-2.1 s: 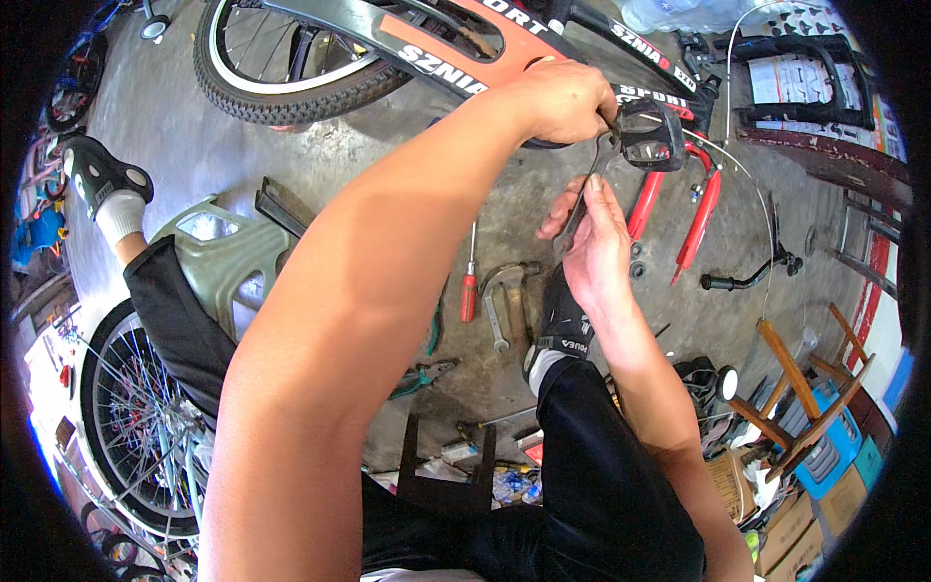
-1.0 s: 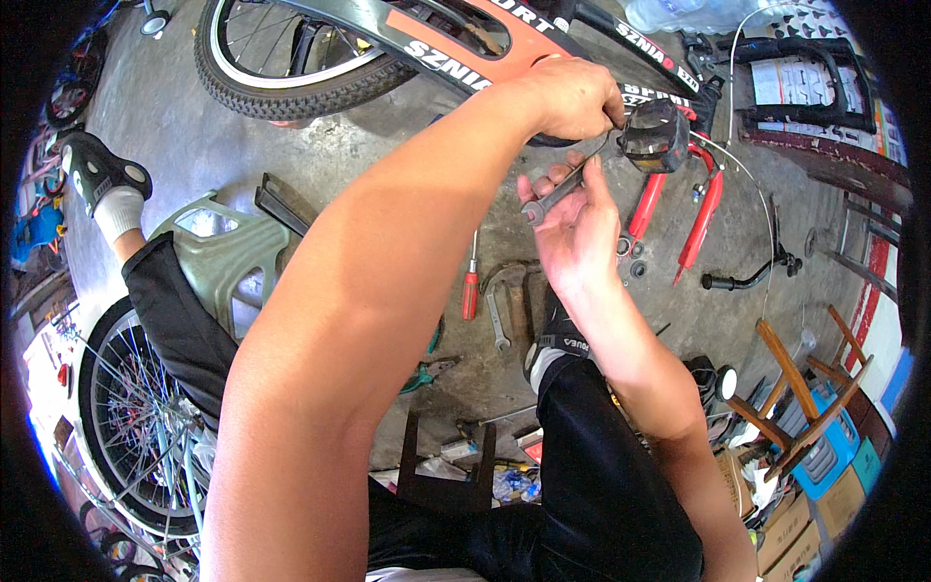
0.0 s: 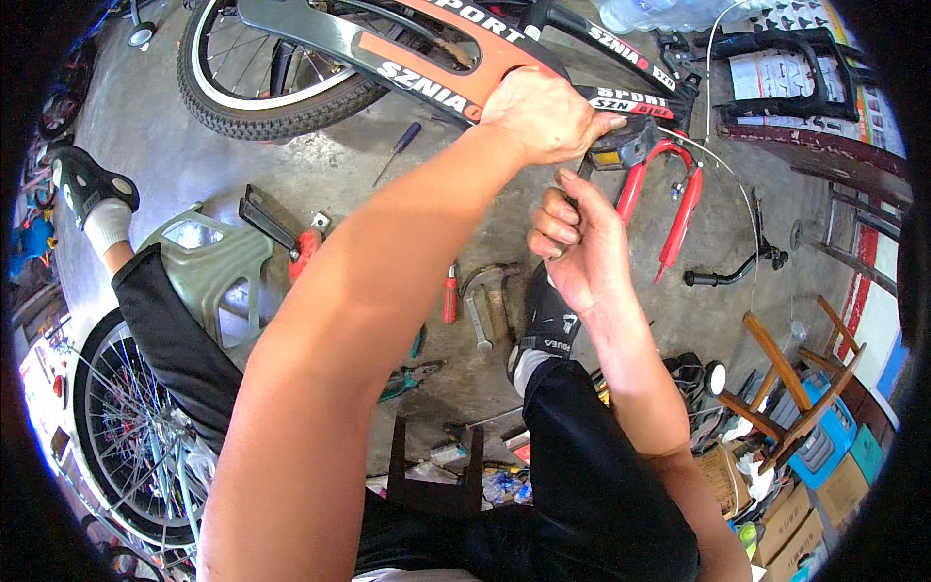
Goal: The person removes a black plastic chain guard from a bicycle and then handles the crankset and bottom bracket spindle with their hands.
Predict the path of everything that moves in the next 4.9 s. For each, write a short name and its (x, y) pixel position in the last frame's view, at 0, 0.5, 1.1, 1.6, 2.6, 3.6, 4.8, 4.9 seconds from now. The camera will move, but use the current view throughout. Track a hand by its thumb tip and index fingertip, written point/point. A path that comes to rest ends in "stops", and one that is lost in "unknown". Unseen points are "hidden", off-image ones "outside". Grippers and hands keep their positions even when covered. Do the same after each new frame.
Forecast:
open-end steel wrench: (573, 198) (587, 204) (564, 189) (593, 185) (613, 186) (630, 104) (593, 71) (595, 78)
left hand: (614, 125)/(565, 132) (604, 126)/(561, 129) (598, 113)/(566, 114) (597, 107)/(561, 110) (596, 105)/(567, 108) (589, 107)/(599, 90) (599, 39)/(583, 7) (612, 55)/(598, 19)
right hand: (571, 173)/(571, 192) (586, 181)/(577, 202) (573, 167)/(550, 171) (579, 170)/(578, 194) (588, 205)/(612, 204) (634, 132)/(622, 119) (581, 51)/outside (588, 80)/(602, 17)

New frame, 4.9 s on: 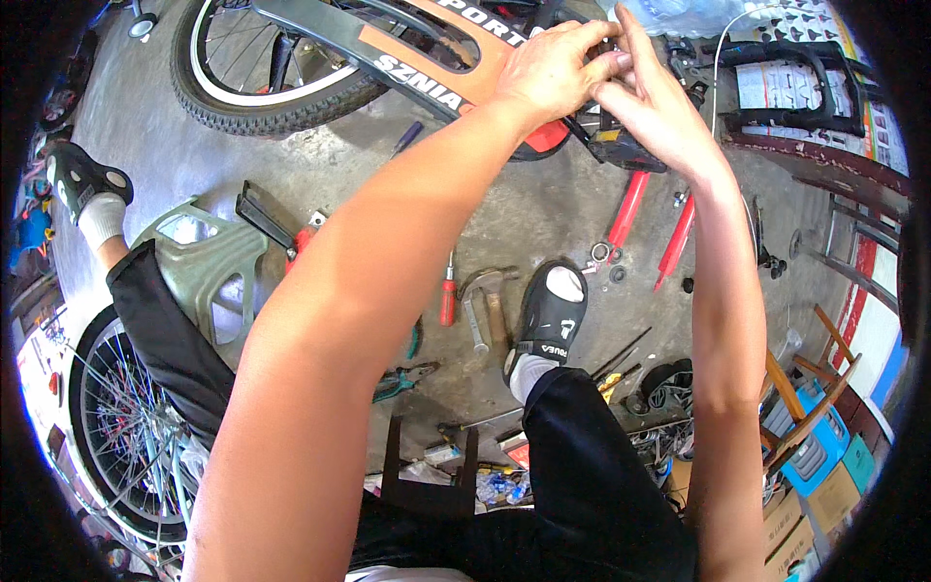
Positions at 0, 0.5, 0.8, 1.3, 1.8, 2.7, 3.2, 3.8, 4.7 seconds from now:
open-end steel wrench: (605, 84) (592, 86) (603, 121) (617, 180) (629, 171) (603, 65) (586, 94) (557, 140) hidden
black bicycle pedal: (628, 147) (630, 140) (632, 126) (644, 123) (663, 117) stops
crankset with black crank arm: (561, 116) (547, 102) (530, 91) (534, 93) (537, 91) (539, 102) (530, 96) (520, 89) (517, 89)
left hand: (623, 61)/(610, 24) (607, 65)/(597, 36) (561, 37)/(527, 25) (628, 231)/(623, 241) (592, 154)/(596, 128) (570, 114)/(580, 103) (528, 110)/(529, 101) (530, 105)/(539, 81) (523, 105)/(527, 82)
right hand: (599, 86)/(615, 22) (598, 136)/(608, 110) (611, 109)/(614, 108) (615, 109)/(620, 106) (624, 181)/(621, 175) (597, 34)/(600, 38) (541, 63)/(545, 41) (534, 213)/(546, 191) (545, 25)/(554, 13)

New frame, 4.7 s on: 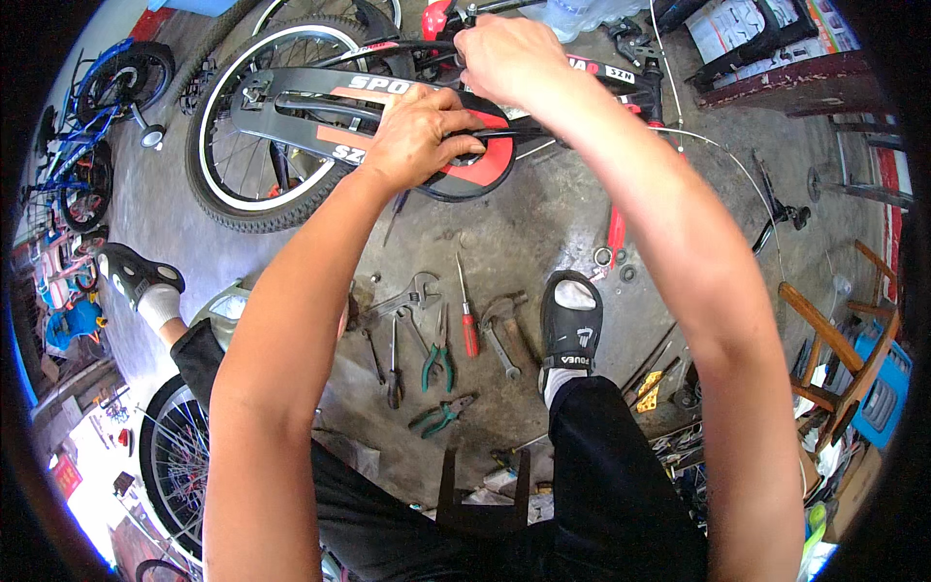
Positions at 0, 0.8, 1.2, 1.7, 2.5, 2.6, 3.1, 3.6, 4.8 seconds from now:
open-end steel wrench: hidden (540, 177) (600, 139) (588, 151) (567, 173) (582, 164) (552, 39) hidden (551, 169)
black bicycle pedal: (572, 118) (572, 118) (572, 118) (572, 118) (572, 118) (572, 118) (559, 79) stops
right hand: (470, 69)/(476, 54) (512, 235)/(504, 210) (630, 137)/(621, 134) (467, 93)/(471, 78) (566, 212)/(571, 190) (599, 193)/(602, 180) (534, 41)/(547, 47) (556, 48)/(569, 62) (535, 114)/(559, 100)

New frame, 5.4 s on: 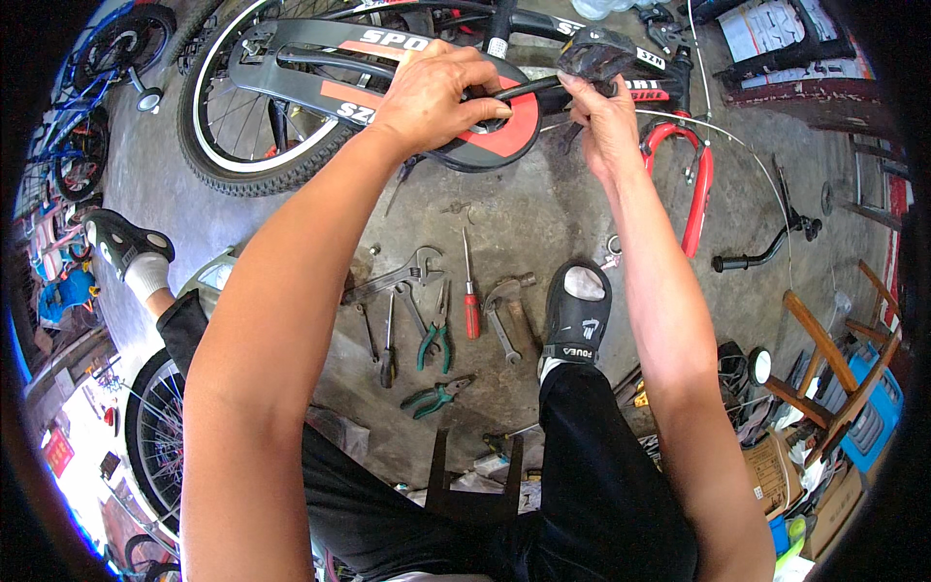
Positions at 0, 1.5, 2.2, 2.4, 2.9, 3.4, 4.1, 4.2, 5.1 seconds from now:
open-end steel wrench: (575, 129) (598, 121) (613, 150) (578, 233) (575, 217) hidden hidden hidden hidden
black bicycle pedal: (595, 57) (592, 55) (647, 68) (617, 150) (604, 166) stops
black and red chain guard: (375, 77) (375, 77) (375, 77) (375, 77) (375, 77) (378, 81) (401, 19) (451, 11) outside
crankset with black crank arm: (487, 105) (489, 103) (488, 103) (492, 104) (489, 103) (506, 93) stops
left hand: (500, 112)/(488, 94) (501, 111)/(484, 95) (500, 111)/(483, 95) (501, 109)/(481, 93) (499, 101)/(497, 72) (359, 111)/(368, 131) (402, 58)/(378, 72) (491, 65)/(446, 60) outside/(545, 3)
right hand: (564, 74)/(580, 68) (562, 78)/(575, 68) (623, 98)/(608, 89) (599, 171)/(583, 171) (595, 181)/(615, 165) (527, 132)/(539, 117) (565, 133)/(567, 114) (595, 140)/(594, 122) (567, 201)/(560, 186)

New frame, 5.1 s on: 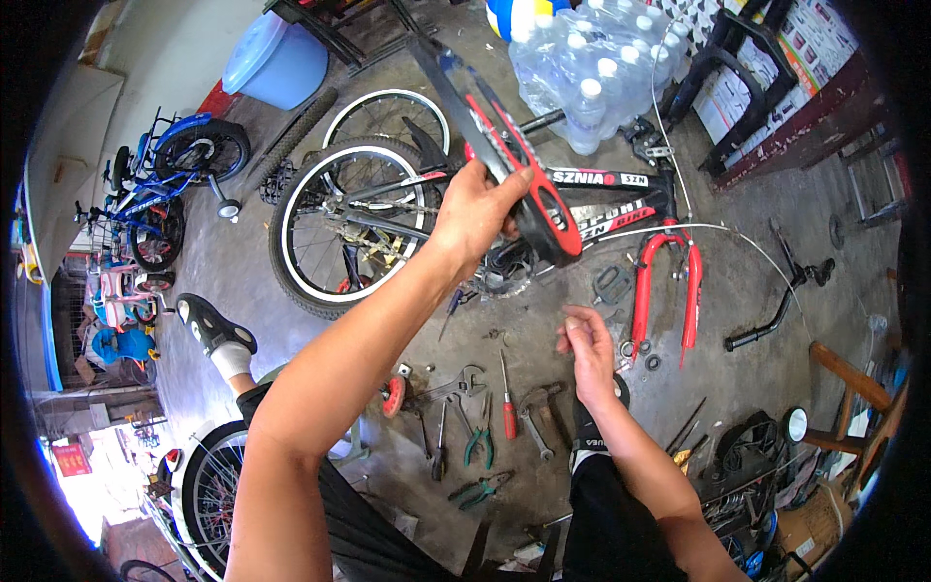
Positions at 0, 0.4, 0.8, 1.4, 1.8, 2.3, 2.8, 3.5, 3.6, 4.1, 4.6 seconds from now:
black and red chain guard: (498, 145) (463, 81) (435, 76) hidden hidden hidden hidden hidden hidden hidden hidden
crankset with black crank arm: (505, 262) (505, 262) (505, 262) (505, 262) (505, 262) (505, 262) (485, 268) (491, 264) stops
metal bicycle chain: (400, 255) (400, 255) (400, 255) (400, 255) (400, 255) (434, 273) stops
left hand: (533, 170)/(525, 182) (489, 60)/(477, 80) (435, 165)/(434, 160) (476, 330)/(481, 323) (471, 306)/(478, 305) (470, 292)/(479, 296) (466, 288)/(479, 293) (467, 285)/(474, 293) (467, 285)/(473, 293) (473, 285)/(477, 293) (475, 289)/(479, 292)
right hand: (570, 323)/(566, 311) (562, 332)/(558, 323) (560, 326)/(554, 322) (558, 266)/(559, 261) (543, 263)/(541, 278) (542, 267)/(540, 284) (542, 264)/(545, 275) (529, 276)/(534, 295) (528, 277)/(533, 296) (515, 284)/(514, 297) (518, 287)/(517, 298)

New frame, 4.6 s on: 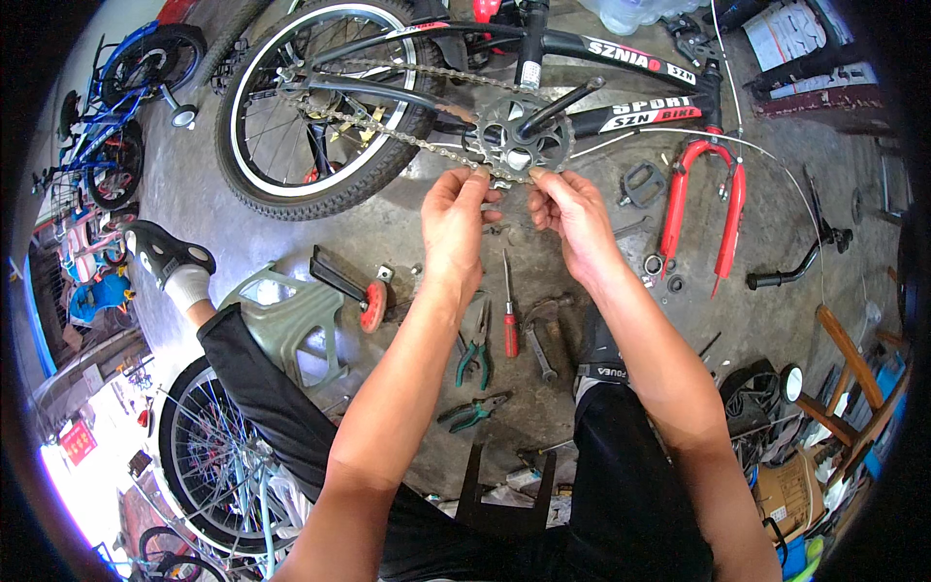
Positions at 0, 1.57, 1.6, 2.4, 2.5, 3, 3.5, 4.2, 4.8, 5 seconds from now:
left hand: (482, 171)/(487, 176) (486, 178)/(485, 180) (485, 178)/(485, 178) (477, 175)/(475, 170) (475, 173)/(475, 166) (473, 167)/(465, 163) (464, 163)/(465, 157) (491, 163)/(482, 166) (482, 167)/(482, 168) (487, 167)/(490, 169)
right hand: (540, 172)/(536, 187) (532, 162)/(538, 167) (532, 162)/(538, 167) (525, 163)/(531, 166) (524, 161)/(531, 168) (555, 150)/(588, 147) (522, 136)/(527, 118) (524, 137)/(525, 123) (563, 162)/(561, 186) (544, 164)/(539, 188)

